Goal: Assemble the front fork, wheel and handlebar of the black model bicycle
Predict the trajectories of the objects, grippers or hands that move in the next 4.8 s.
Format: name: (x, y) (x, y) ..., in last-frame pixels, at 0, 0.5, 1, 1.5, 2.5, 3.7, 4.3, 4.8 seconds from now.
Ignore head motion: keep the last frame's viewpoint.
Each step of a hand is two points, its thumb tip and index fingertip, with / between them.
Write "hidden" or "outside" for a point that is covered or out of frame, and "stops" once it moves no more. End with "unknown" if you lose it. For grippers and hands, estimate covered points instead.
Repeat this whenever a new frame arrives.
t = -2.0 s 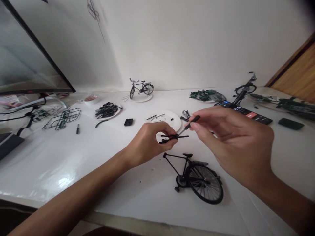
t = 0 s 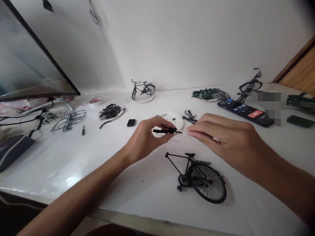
small black-handled screwdriver: (187, 133) (183, 135) (189, 136) (190, 135) (183, 132) (182, 130) (184, 130) (180, 137)
black model bicycle front fork: (166, 131) (169, 133) (171, 134) (170, 130) (173, 128) (172, 140) (155, 150) (166, 136)
left hand: (175, 135)/(176, 129) (175, 136)/(178, 131) (171, 137)/(177, 132) (170, 133)/(176, 127) (167, 133)/(177, 129) (176, 130)/(182, 126) (161, 150)/(153, 143) (170, 143)/(169, 133)
right hand: (194, 134)/(190, 138) (188, 140)/(185, 145) (186, 139)/(183, 137) (185, 137)/(182, 135) (187, 129)/(181, 144) (185, 134)/(188, 144) (186, 133)/(189, 142) (182, 138)/(181, 147)

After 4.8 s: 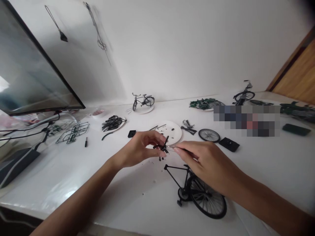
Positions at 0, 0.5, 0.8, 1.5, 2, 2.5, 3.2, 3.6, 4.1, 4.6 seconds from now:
small black-handled screwdriver: (176, 149) (174, 148) (175, 149) (177, 147) (177, 148) (175, 149) (176, 148) (174, 149) (178, 148) (188, 151)
left hand: (167, 154)/(166, 144) (169, 153)/(164, 145) (170, 153)/(164, 145) (169, 152)/(165, 145) (169, 152)/(165, 145) (173, 150)/(169, 145) (172, 149)/(169, 145) (173, 152)/(171, 146) (177, 153)/(172, 150) (175, 150)/(174, 146)
right hand: (178, 149)/(178, 159) (181, 151)/(173, 155) (180, 152)/(174, 155) (180, 151)/(176, 154) (182, 152)/(174, 150) (178, 153)/(175, 158) (178, 143)/(176, 161) (177, 143)/(179, 162) (179, 149)/(184, 154) (178, 147)/(178, 143)

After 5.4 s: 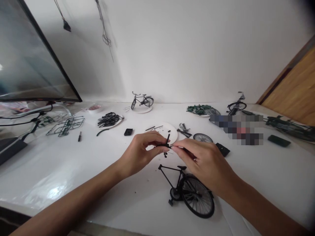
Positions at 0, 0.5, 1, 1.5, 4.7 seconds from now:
small black-handled screwdriver: (177, 151) (173, 151) (176, 152) (175, 152) (200, 156)
black model bicycle front fork: (166, 144) (162, 145) (165, 147) (166, 148) (151, 150)
left hand: (169, 149)/(171, 145) (169, 149)/(171, 146) (171, 153)/(171, 149) (171, 153)/(172, 150) (150, 146)/(158, 147)
right hand: (176, 148)/(173, 150) (173, 141)/(180, 152) (176, 144)/(177, 151) (176, 144)/(175, 150) unknown

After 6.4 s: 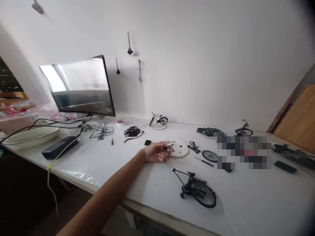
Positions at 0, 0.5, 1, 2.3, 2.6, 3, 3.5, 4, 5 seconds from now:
black model bicycle front fork: (165, 148) (167, 148) (167, 148) (180, 153) (181, 153) (182, 153) (181, 150) (184, 156) (186, 157)
black model bicycle frame with rear wheel: (194, 187) (194, 187) (194, 187) (193, 165) (196, 166) (199, 169) (199, 168) (200, 172) (203, 173)
left hand: (168, 143)/(171, 151) (169, 143)/(169, 151) (168, 139)/(171, 150) (184, 145)/(183, 150) (184, 146)/(183, 152) (185, 146)/(183, 149) (186, 153)/(183, 149) (191, 160)/(189, 154) (191, 160)/(193, 157)

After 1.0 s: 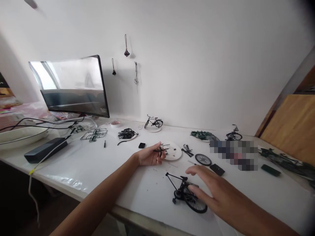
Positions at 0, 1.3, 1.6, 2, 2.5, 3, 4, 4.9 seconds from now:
black model bicycle front fork: (161, 151) (173, 156) (174, 156) (175, 156) (174, 153) (176, 159) (179, 160) (177, 167)
black model bicycle frame with rear wheel: (186, 191) (186, 168) (188, 169) (191, 173) (191, 171) (192, 175) (195, 177) (193, 175)
left hand: (161, 142)/(164, 153) (177, 148)/(176, 153) (177, 149)/(176, 155) (178, 149)/(177, 152) (179, 156)/(177, 152) (184, 164)/(182, 157) (184, 163)/(186, 160) (186, 176)/(187, 171)
right hand: (193, 188)/(188, 174) (182, 156)/(191, 164) (186, 155)/(186, 163) (184, 162)/(193, 165) (186, 159)/(186, 162) (185, 156)/(184, 163) (188, 153)/(192, 163) (188, 151)/(189, 162)

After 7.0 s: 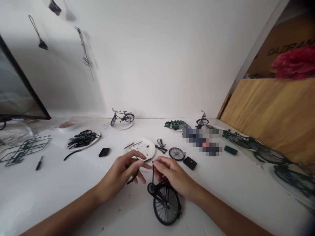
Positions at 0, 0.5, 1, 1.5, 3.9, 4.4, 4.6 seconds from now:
black model bicycle front fork: (135, 172) (143, 163) (142, 165) (141, 165) (145, 177) stops
black model bicycle frame with rear wheel: (163, 192) (166, 181) (168, 189) (167, 190) (158, 205) stops
left hand: (144, 159)/(146, 159) (143, 163)/(149, 154) (145, 166)/(145, 160) (145, 166)/(145, 161) unknown
right hand: (153, 161)/(156, 171) (158, 154)/(153, 157) (156, 158)/(150, 164) (155, 160)/(149, 164) (152, 173)/(156, 172) (151, 174)/(154, 174) (151, 174)/(154, 175)

